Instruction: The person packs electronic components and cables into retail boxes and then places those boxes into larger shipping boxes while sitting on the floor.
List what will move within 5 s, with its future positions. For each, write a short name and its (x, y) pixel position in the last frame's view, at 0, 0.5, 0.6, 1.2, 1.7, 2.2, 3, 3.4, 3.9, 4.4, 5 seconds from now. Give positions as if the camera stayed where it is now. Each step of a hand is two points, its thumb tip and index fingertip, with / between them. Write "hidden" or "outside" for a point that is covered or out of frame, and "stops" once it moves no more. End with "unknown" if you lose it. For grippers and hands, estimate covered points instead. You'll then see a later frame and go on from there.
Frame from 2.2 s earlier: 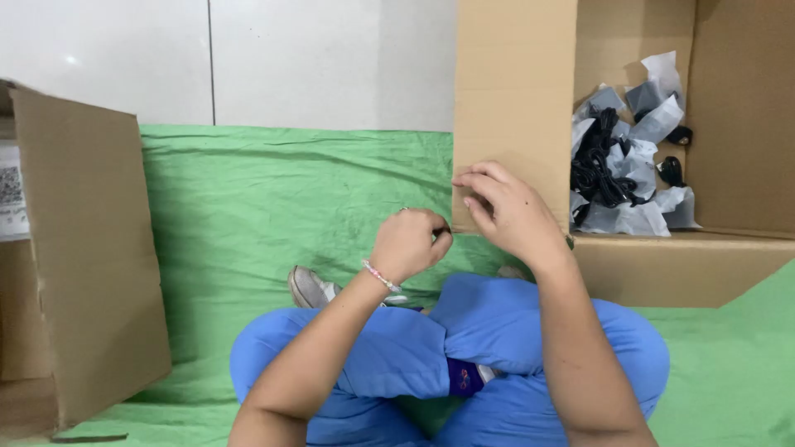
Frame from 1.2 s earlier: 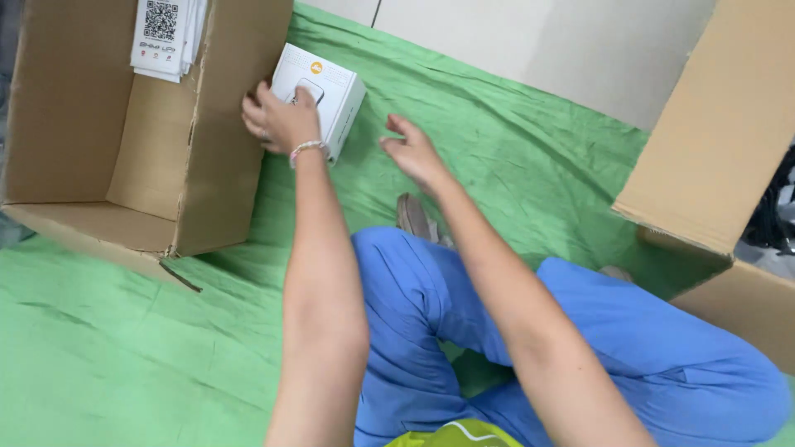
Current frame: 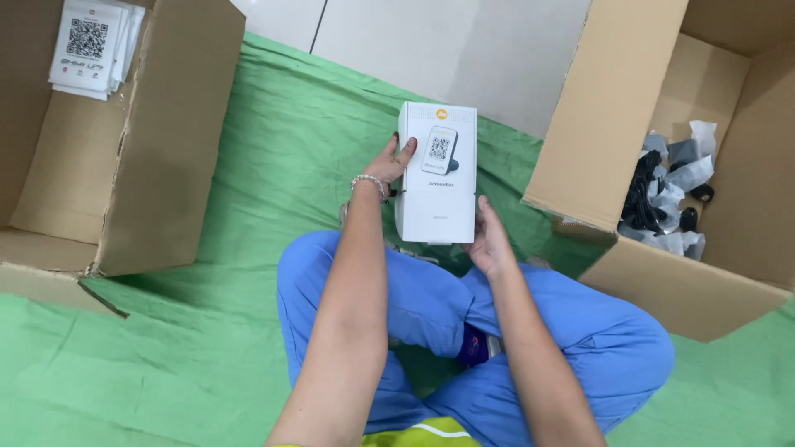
white Jio retail box: (437, 171) (441, 174) (445, 169) (461, 162) (457, 162) (453, 151) (465, 142) stops
white cardboard insert: hidden hidden hidden hidden hidden (443, 171) (454, 154) (360, 145) stops
coiled black cable: hidden hidden hidden hidden hidden hidden hidden (438, 173) (445, 176) (452, 180) (476, 145)
power adapter in translucent wrap: hidden hidden hidden hidden hidden (460, 137) (460, 137) (460, 137) (460, 137) (465, 136) (462, 119)
left hand: (417, 139)/(395, 136) (408, 132)/(410, 137) (411, 134)/(413, 137) (422, 189)/(413, 131) (429, 168)/(445, 136) (448, 106)/(432, 95) (407, 135)/(404, 123) (315, 124)/(319, 103) (446, 137)/(453, 126) (460, 130)/(454, 126) (452, 106)/(458, 104)
right hand: (482, 199)/(464, 204) (488, 211)/(463, 202) (506, 207)/(472, 195) (526, 175)/(501, 168) (455, 201)/(461, 180) (453, 191)/(453, 172) (490, 179)/(504, 156) (461, 191)/(456, 176) (439, 179)/(439, 177) (465, 188)/(470, 176) (464, 155)/(484, 141)

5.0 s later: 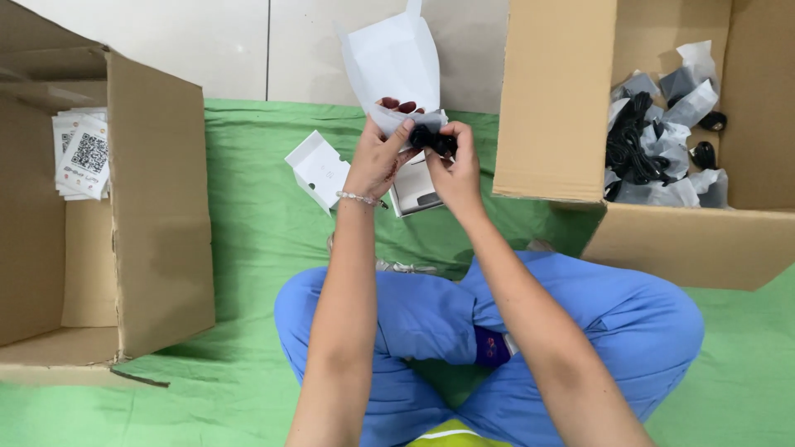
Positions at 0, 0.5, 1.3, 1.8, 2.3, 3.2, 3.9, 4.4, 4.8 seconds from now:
white Jio retail box: (410, 155) (410, 155) (406, 140) (413, 143) (425, 152) (420, 161) (423, 151) (414, 139) (414, 137)
white cardboard insert: (319, 170) (319, 170) (323, 169) (346, 179) (348, 152) (375, 130) (392, 149) (415, 161) (415, 155)
coiled black cable: (434, 139) (576, 95) (662, 164) stops
power adapter in translucent wrap: (404, 120) (564, 73) (637, 103) stops
left hand: (389, 112)/(399, 106) (584, 98)/(578, 66) (330, 160)/(280, 126) (326, 161)/(330, 148) (313, 143)/(313, 129) (343, 118)/(332, 96) (361, 134)/(348, 110) (394, 161)/(372, 127) (381, 163)/(367, 122)
right hand: (427, 151)/(442, 132) (573, 114)/(606, 57) (416, 225)/(407, 198) (427, 213)/(412, 208) (460, 178)/(444, 164) (432, 200)/(427, 194) (431, 176)/(433, 166) (447, 166)/(448, 146) (442, 174)/(448, 153)

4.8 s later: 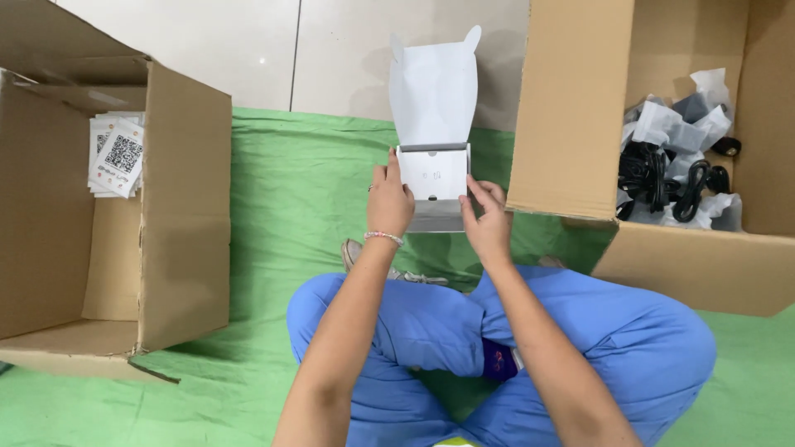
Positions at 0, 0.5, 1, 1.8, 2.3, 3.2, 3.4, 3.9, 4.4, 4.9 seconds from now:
white Jio retail box: (434, 164) (433, 170) (433, 173) (432, 172) (432, 174) (425, 182) (423, 182) (425, 180) (435, 194) (429, 189)
white cardboard insert: (434, 181) (436, 184) (435, 186) (433, 190) (439, 192) (424, 190) (426, 194) (427, 193) (429, 204) (426, 195)
left hand: (401, 187)/(388, 148) (409, 186)/(394, 147) (407, 190)/(409, 151) (403, 182)/(400, 146) (407, 176)/(407, 167) (397, 179)/(396, 163) (392, 174)/(391, 166) (387, 173)/(389, 159) (389, 163)/(397, 151) (381, 160)/(384, 154)
right hand: (461, 200)/(468, 179) (463, 201)/(470, 178) (465, 201)/(469, 182) (463, 205)/(469, 180) (458, 212)/(469, 180) (443, 202)/(446, 170) (443, 211)/(447, 182) (468, 180)/(465, 165) (463, 192)/(472, 175) (459, 190)/(468, 172)

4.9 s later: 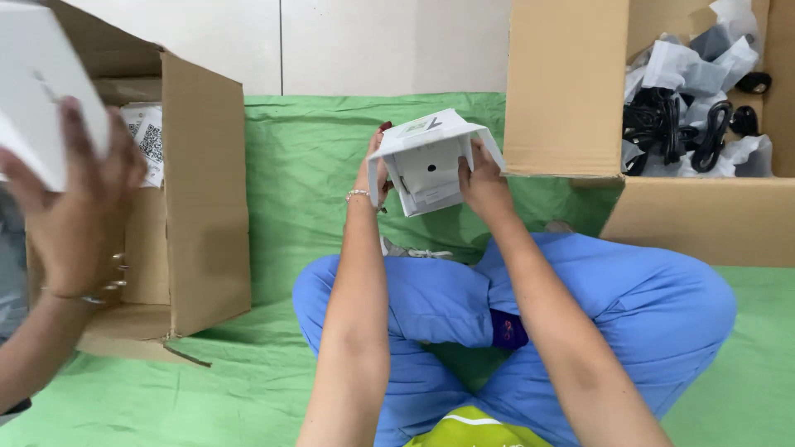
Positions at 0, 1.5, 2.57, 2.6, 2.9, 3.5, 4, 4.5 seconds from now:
left hand: (382, 134)/(386, 129) (424, 198)/(414, 174) (422, 201)/(407, 167) (421, 200)/(407, 167) (420, 199)/(407, 165) (415, 184)/(413, 173) (386, 149)/(386, 177) (378, 136)/(386, 117)
right hand: (462, 159)/(471, 140) (462, 192)/(465, 173) (455, 190)/(467, 148) (455, 190)/(467, 148) (455, 189)/(468, 148) (462, 184)/(470, 148) (493, 141)/(486, 115) (467, 162)/(481, 112)

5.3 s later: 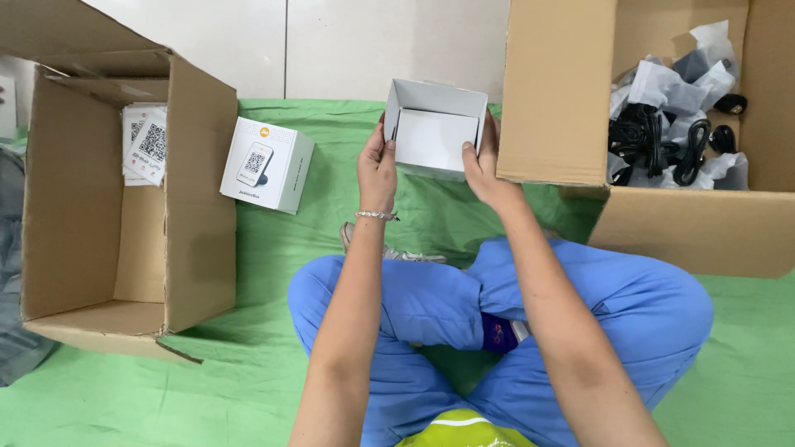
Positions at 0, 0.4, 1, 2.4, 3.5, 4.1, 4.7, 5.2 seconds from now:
white Jio retail box: (435, 129) (436, 132) (435, 134) (421, 143) outside hidden hidden hidden
white Jio retail box: (267, 165) (267, 165) (267, 165) (267, 165) (267, 165) (267, 165) (361, 152) (447, 166)
left hand: (394, 143)/(389, 116) (392, 144)/(389, 119) (394, 145)/(391, 125) (394, 151)/(383, 117) (743, 298)/(768, 261) (353, 163)/(324, 133) (388, 179)/(325, 162) (419, 156)/(407, 157)
right hand: (469, 146)/(484, 105) (469, 146)/(484, 106) (467, 143)/(487, 105) (452, 153)/(475, 125) outside (372, 164)/(362, 143) (377, 193)/(400, 164) (487, 199)/(489, 207)

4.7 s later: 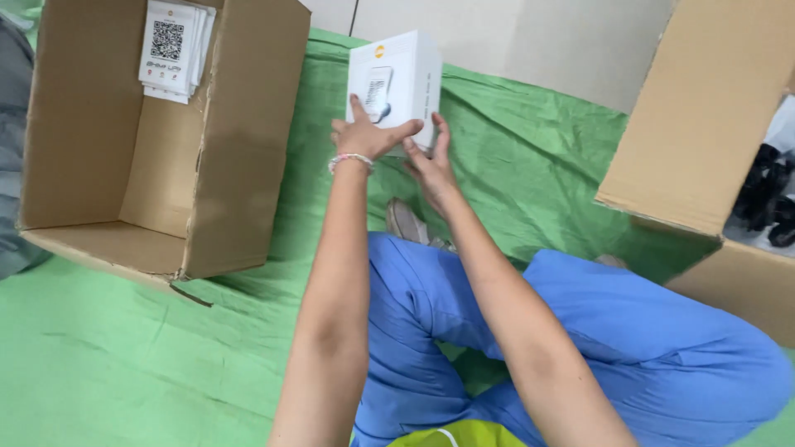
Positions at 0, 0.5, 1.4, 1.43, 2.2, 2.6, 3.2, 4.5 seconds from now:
white Jio retail box: (394, 93) (483, 131) (489, 117) (491, 116) (449, 142) (450, 132) (444, 137) (444, 137)
white cardboard insert: hidden hidden hidden hidden (458, 157) (458, 157) (461, 150) (388, 46)
left hand: (417, 131)/(347, 98) (455, 112)/(435, 113) (455, 146)/(441, 120) (458, 149)/(441, 120) (383, 31)/(380, 49) (456, 93)/(445, 56) (467, 150)/(467, 115) (453, 164)/(449, 150)
right hand: (403, 144)/(429, 118) (518, 174)/(516, 183) (495, 142)/(491, 118) (495, 141)/(490, 119) (464, 216)/(462, 173) (453, 207)/(460, 166) (538, 138)/(527, 145) (462, 180)/(474, 152)

